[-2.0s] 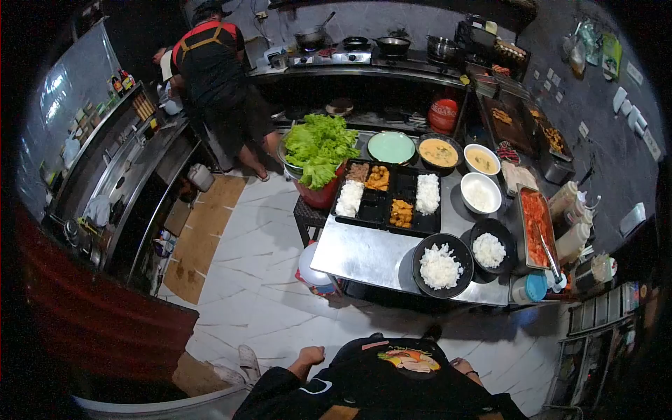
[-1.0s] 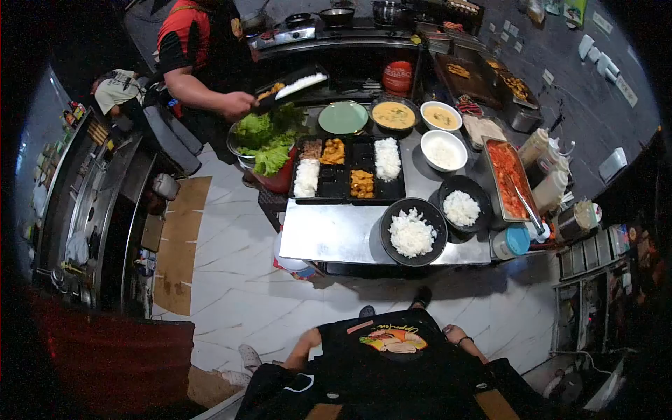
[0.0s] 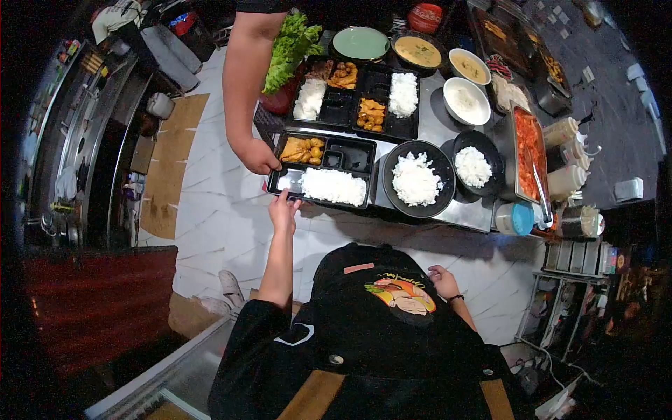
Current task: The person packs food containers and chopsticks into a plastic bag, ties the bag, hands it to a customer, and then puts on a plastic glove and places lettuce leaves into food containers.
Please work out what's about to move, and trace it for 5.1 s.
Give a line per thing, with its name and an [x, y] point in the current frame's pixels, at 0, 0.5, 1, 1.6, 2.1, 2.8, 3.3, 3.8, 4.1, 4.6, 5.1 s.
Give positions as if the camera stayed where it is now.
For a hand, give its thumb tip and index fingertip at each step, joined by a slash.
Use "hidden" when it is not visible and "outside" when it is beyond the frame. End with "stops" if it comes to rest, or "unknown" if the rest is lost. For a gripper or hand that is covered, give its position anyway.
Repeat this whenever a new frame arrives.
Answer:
left hand: [285, 185]/[286, 186] [287, 186]/[289, 188] [275, 185]/[270, 177] [271, 180]/[272, 176] [260, 172]/[262, 173] [256, 189]/[259, 190] [262, 194]/[263, 191] [264, 192]/[263, 187] [260, 190]/[261, 185] stops
right hand: [432, 273]/[431, 267] [400, 246]/[399, 240] [360, 199]/[354, 205] [354, 209]/[351, 212] [362, 223]/[360, 221] [381, 225]/[380, 223] [377, 225]/[378, 223] [363, 222]/[367, 220] [359, 227]/[362, 224] [352, 231]/[356, 228] [351, 229]/[354, 225]

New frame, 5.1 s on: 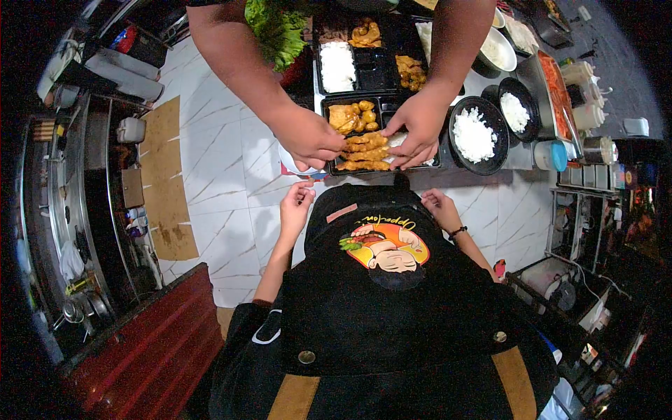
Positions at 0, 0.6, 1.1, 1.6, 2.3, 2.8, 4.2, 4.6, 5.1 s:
clear plastic glove: hidden hidden hidden hidden [624, 167] [641, 172] [583, 271] [533, 234] [479, 150]
left hand: [313, 190]/[311, 184] [351, 209]/[362, 215] [461, 217]/[455, 215] [619, 200]/[621, 195] [615, 159]/[615, 159] [617, 164]/[619, 159] [570, 271]/[565, 255] [523, 261]/[508, 227] [468, 174]/[468, 169]
right hand: [423, 199]/[424, 194] [440, 215]/[440, 214] [581, 205]/[581, 207] [618, 163]/[617, 163] [627, 164]/[626, 164] [653, 167]/[652, 165] [595, 264]/[591, 262] [527, 178]/[519, 174] [489, 63]/[486, 68]

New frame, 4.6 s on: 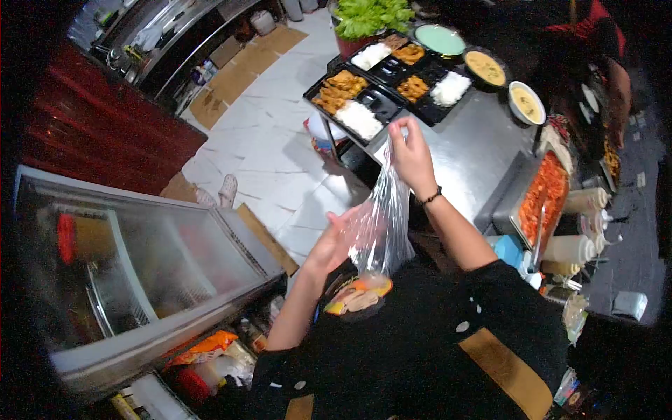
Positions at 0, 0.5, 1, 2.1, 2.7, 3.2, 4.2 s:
clear plastic glove: [382, 220] [374, 96] [333, 93] [384, 205] [348, 228] [361, 194] [413, 138]
left hand: [340, 216]/[368, 203] [348, 98]/[356, 104] [332, 126]/[329, 119] [359, 222]/[387, 216] [365, 218]/[383, 218] [374, 251]/[388, 244] [323, 39]/[324, 39]
right hand: [393, 125]/[394, 131] [426, 53]/[428, 63] [343, 110]/[359, 111] [372, 240]/[377, 230] [333, 221]/[342, 206] [354, 203]/[373, 179] [433, 117]/[426, 124]

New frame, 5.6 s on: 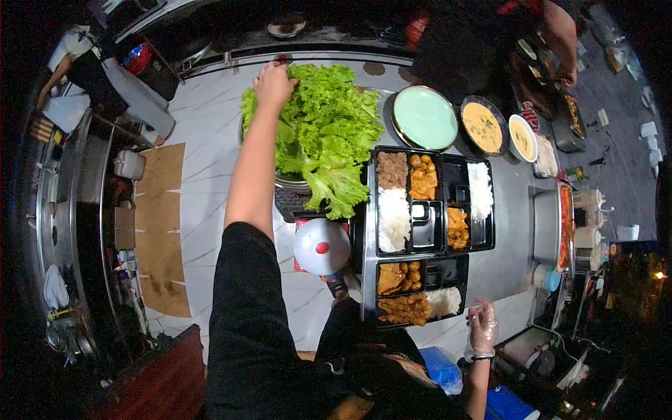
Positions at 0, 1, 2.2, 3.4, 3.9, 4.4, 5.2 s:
clear plastic glove: [482, 331] [466, 319] [496, 358] [416, 336] [415, 337] [417, 315] [408, 316]
green lettuce leaf: hidden [401, 279] [458, 359] [371, 332] [370, 343] [345, 354] [344, 342]
bunch of breaded fried strips: [404, 309] [404, 309] [404, 309] [404, 309] [404, 309] [390, 311] [383, 309]
left hand: [293, 75]/[282, 59] [381, 253]/[414, 237] [467, 357]/[463, 345] [360, 339]/[350, 321] [378, 343]/[358, 330] [350, 354]/[330, 343] [349, 343]/[328, 331]
right hand: [471, 309]/[476, 299] [440, 314]/[446, 287] [478, 359]/[479, 353] [392, 325]/[394, 320] [389, 338]/[392, 330] [396, 324]/[393, 304] [390, 322]/[387, 304]

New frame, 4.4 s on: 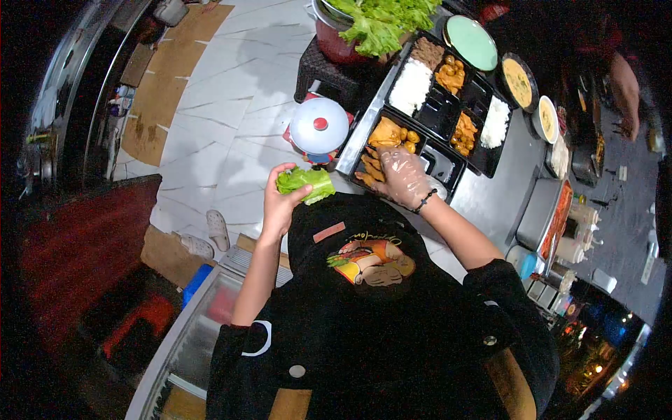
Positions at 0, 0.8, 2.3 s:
clear plastic glove: [402, 176] [390, 178] [445, 210]
green lettuce leaf: [306, 184] [313, 163] [383, 164]
bunch of breaded fried strips: [372, 170] [364, 168] [414, 180]
left hand: [311, 185]/[296, 163] [318, 166]/[303, 141] [377, 169]/[388, 152]
right hand: [375, 177]/[383, 150] [368, 176]/[374, 154] [452, 172]/[445, 171]

